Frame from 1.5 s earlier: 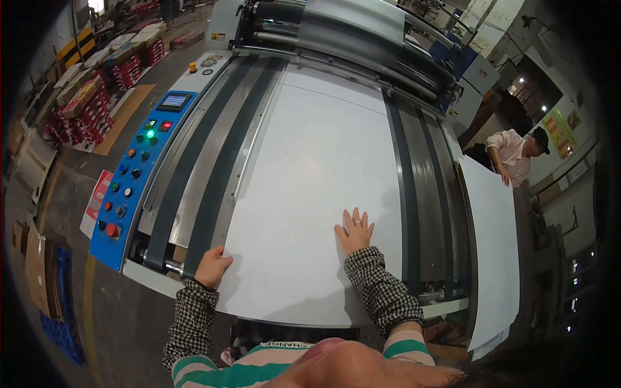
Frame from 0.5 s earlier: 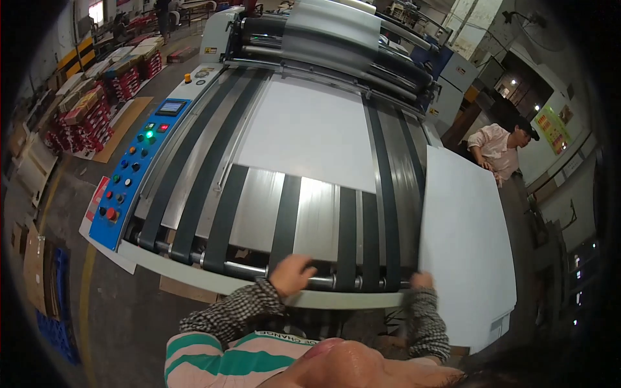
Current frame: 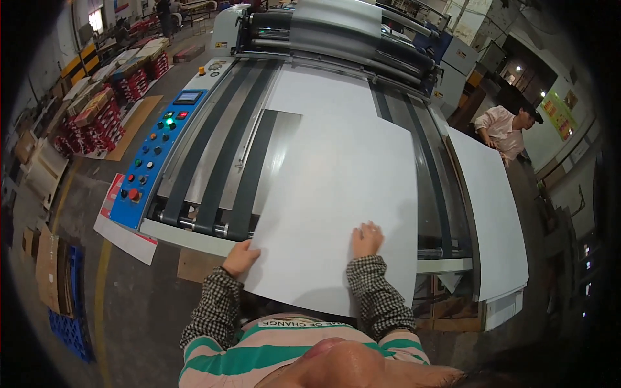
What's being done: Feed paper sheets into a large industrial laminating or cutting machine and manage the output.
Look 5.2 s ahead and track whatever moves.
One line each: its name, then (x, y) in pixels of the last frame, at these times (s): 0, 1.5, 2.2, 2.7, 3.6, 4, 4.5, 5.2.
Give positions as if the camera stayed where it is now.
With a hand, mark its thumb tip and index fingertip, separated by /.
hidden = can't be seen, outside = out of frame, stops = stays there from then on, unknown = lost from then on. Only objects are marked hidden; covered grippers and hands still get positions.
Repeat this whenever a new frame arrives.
large white paper sheet: (338, 199) (322, 115) (322, 91) hidden hidden hidden hidden hidden
large white paper sheet: (493, 213) (492, 208) (384, 199) (308, 156) (347, 104) (347, 104) (347, 104) hidden
large white paper sheet: hidden hidden (495, 214) (495, 214) (494, 199) (450, 207) (318, 187) (325, 117)
left hand: (262, 252)/(266, 246) (303, 180)/(291, 167) (277, 253)/(282, 257) (229, 268)/(235, 271) (222, 216)/(222, 222) (344, 256)/(340, 253) (238, 263)/(241, 257) (226, 199)/(222, 198)
right hand: (354, 230)/(359, 225) (473, 277)/(486, 273) (349, 225)/(351, 221) (342, 215)/(354, 202) (477, 242)/(485, 243) (374, 223)/(373, 226) (353, 235)/(362, 223) (354, 183)/(359, 176)

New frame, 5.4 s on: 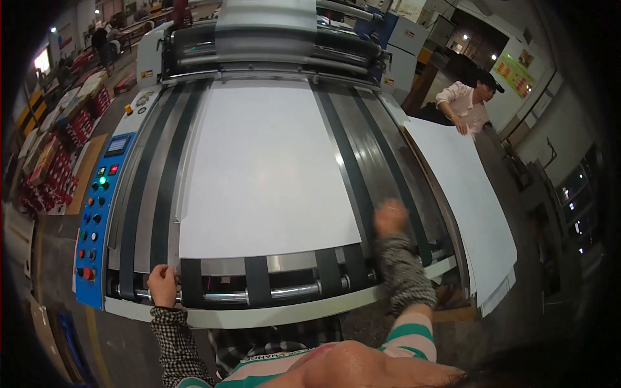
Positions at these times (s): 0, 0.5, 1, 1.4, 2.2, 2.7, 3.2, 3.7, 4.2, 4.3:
large white paper sheet: (468, 199) (474, 222) (435, 246) (262, 241) (262, 150) (273, 130) (273, 130) hidden hidden hidden
large white paper sheet: hidden hidden hidden (473, 207) (473, 207) (470, 208) (325, 250) (222, 239) (247, 166) (247, 166)
left hand: (173, 263)/(173, 265) (272, 273)/(268, 269) (316, 300)/(309, 290) (207, 289)/(208, 281) (175, 234)/(173, 233) (195, 255)/(197, 256) (242, 303)/(244, 296) (198, 308)/(201, 302) (169, 265)/(170, 264) (156, 277)/(158, 278)
right hand: (389, 214)/(393, 208) (429, 251)/(442, 239) (361, 246)/(365, 243) (309, 239)/(320, 225) (308, 182)/(310, 175) (448, 256)/(452, 256) (310, 247)/(312, 243) (313, 247)/(323, 230) (346, 204)/(348, 201) (420, 223)/(426, 219)

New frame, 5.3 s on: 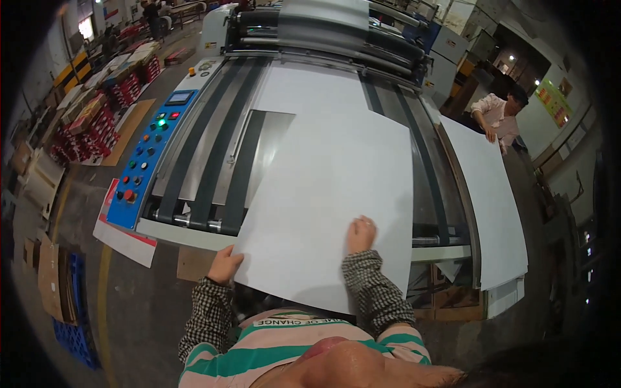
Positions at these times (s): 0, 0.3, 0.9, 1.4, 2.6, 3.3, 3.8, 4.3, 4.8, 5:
large white paper sheet: (335, 199) (303, 182) (306, 145) (313, 120) hidden hidden hidden hidden hidden hidden
large white paper sheet: (490, 199) (490, 199) (490, 199) (484, 201) (289, 176) (311, 108) (311, 93) stops
large white paper sheet: hidden hidden hidden hidden (484, 202) (484, 202) (478, 204) (341, 201) (299, 177) (302, 162)
left hand: (244, 256)/(247, 249) (229, 279)/(232, 272) (213, 207)/(210, 204) (236, 211)/(235, 211) (225, 261)/(228, 258) (304, 195)/(291, 174) (343, 213)/(337, 198) (265, 252)/(271, 246) (230, 247)/(234, 242) (231, 224)/(235, 222)
right hand: (350, 224)/(351, 222) (344, 234)/(352, 221) (342, 182)/(345, 175) (467, 258)/(474, 256) (343, 227)/(352, 213) (381, 182)/(383, 180) (442, 251)/(448, 251) (351, 226)/(359, 220) (342, 218)/(351, 205) (339, 197)/(347, 184)

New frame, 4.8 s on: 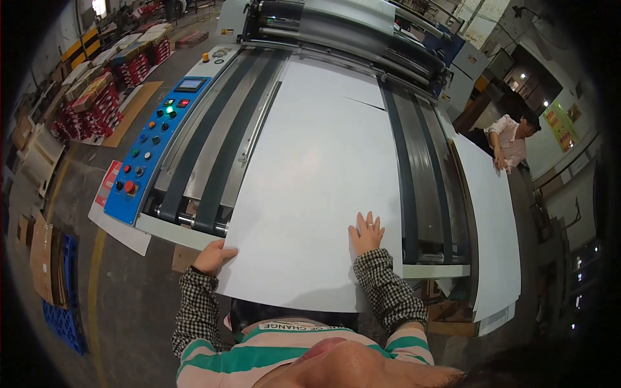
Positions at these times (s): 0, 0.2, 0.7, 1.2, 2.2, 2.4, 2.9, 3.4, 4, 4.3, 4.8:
large white paper sheet: (315, 184) (319, 168) (331, 131) (330, 112) (330, 112) hidden hidden hidden hidden hidden hidden
large white paper sheet: (493, 223) (493, 223) (493, 223) (483, 221) (320, 179) (321, 154) (323, 70) stops
left hand: (236, 250)/(240, 245) (238, 226)/(242, 224) (307, 197)/(296, 174) (340, 205)/(334, 190) (234, 247)/(238, 243) (234, 224)/(236, 222) (240, 196)/(234, 191) (321, 229)/(318, 218) (150, 171)/(142, 167) (140, 172)/(135, 169) (139, 169)/(134, 172)
right hand: (351, 228)/(361, 215) (350, 206)/(359, 194) (398, 189)/(399, 187) (451, 262)/(453, 264) (345, 221)/(355, 207) (342, 203)/(352, 190) (440, 213)/(451, 208) (450, 249)/(450, 251) (472, 260)/(474, 261) (462, 264)/(464, 268) (477, 258)/(479, 266)

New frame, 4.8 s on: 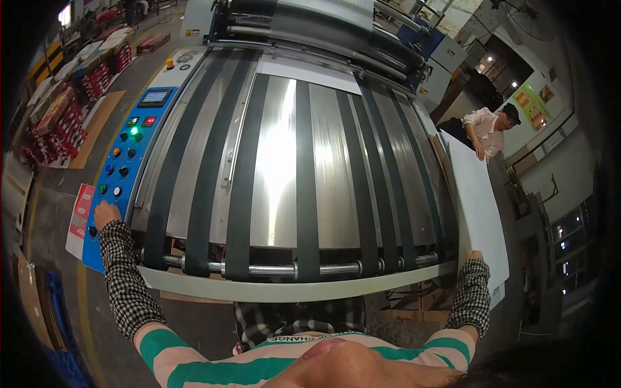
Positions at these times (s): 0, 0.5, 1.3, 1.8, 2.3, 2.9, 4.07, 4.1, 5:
large white paper sheet: (480, 209) (489, 233) (309, 191) (304, 158) hidden hidden (303, 78) stops
large white paper sheet: hidden hidden (471, 228) (471, 228) (471, 228) (471, 228) (471, 228) (471, 228) (449, 218)
left hand: (109, 204)/(104, 207) (123, 198)/(118, 201) (111, 205)/(105, 211) (108, 208)/(103, 219) (108, 220)/(101, 226) (103, 224)/(99, 233) (102, 226)/(100, 237) (102, 226)/(99, 237) (110, 213)/(104, 222)
right hand: (467, 250)/(469, 257) (465, 246)/(462, 251) (312, 231)/(328, 213) (311, 225)/(327, 208) unknown

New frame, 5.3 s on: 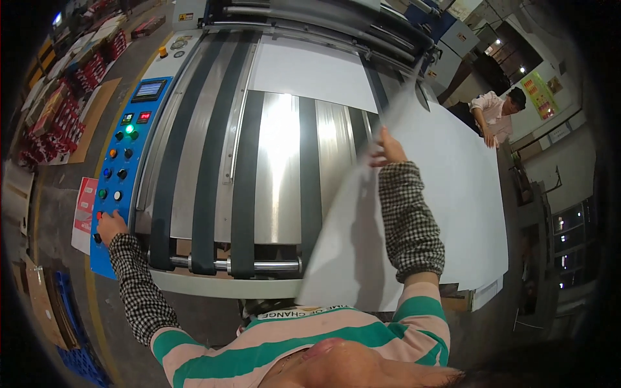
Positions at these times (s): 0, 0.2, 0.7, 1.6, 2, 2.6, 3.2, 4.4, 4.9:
large white paper sheet: (408, 194) (349, 185) (324, 185) (303, 157) (314, 147) (314, 147) (314, 147) (314, 147) hidden
large white paper sheet: hidden (473, 201) (473, 201) (473, 201) (473, 201) (465, 197) (459, 202) (345, 228) (318, 193)
left hand: (115, 207)/(109, 216) (117, 204)/(110, 211) (117, 206)/(110, 212) (115, 209)/(109, 214) (115, 208)/(106, 210) (114, 209)/(107, 209) (112, 211)/(107, 208) (251, 282)/(253, 275) (243, 280)/(244, 274)
right hand: (385, 133)/(380, 141) (355, 177)/(363, 170) (330, 205)/(348, 189) (316, 182)/(332, 167) (401, 201)/(411, 195) (434, 268)/(453, 258) (422, 263)/(431, 253) (363, 238)/(373, 225) (348, 223)/(356, 208)

